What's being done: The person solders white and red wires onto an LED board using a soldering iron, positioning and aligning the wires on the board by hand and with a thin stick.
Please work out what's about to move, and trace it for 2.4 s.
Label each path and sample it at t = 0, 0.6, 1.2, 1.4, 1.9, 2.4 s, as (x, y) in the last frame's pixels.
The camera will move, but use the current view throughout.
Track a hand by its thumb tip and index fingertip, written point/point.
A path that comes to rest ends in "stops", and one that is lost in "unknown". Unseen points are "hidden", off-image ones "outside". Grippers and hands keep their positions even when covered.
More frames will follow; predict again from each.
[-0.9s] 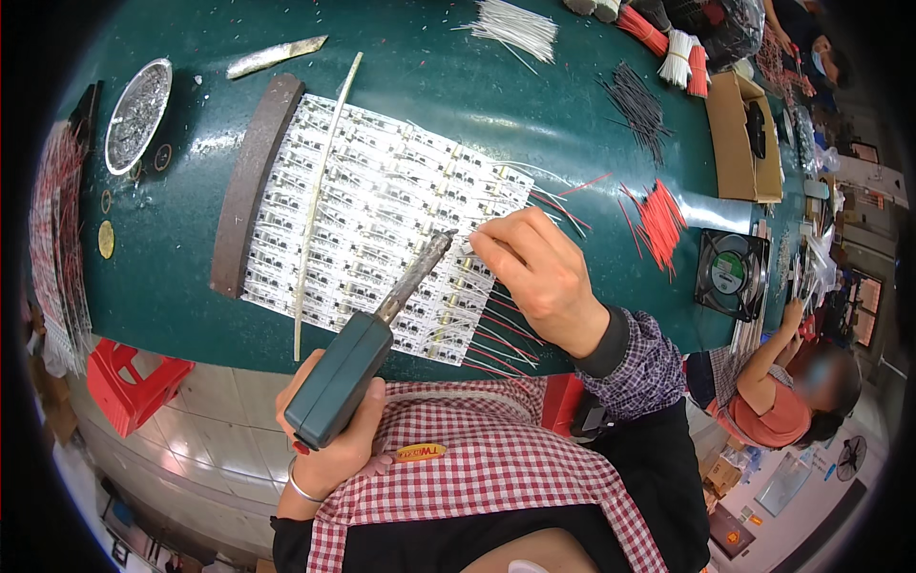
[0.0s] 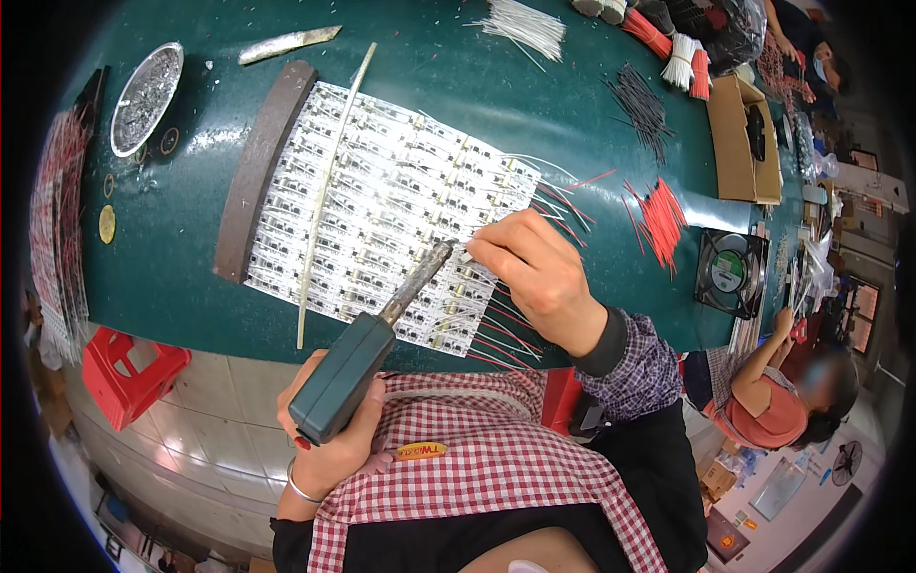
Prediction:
dark green soldering iron: (361, 355) (353, 358) (355, 365) (356, 367) (361, 368) (349, 371)
thin white wire: (465, 244) (466, 243) (462, 260) stops
left hand: (373, 387)/(363, 369) (374, 398)/(365, 382) (368, 400)/(356, 381) (368, 403)/(357, 383) (372, 405)/(363, 386) (367, 408)/(352, 388)
right hand: (497, 266)/(479, 243) (495, 266)/(478, 243) (491, 279)/(473, 260) (490, 281)/(474, 260) (487, 288)/(474, 259) (484, 287)/(470, 258)

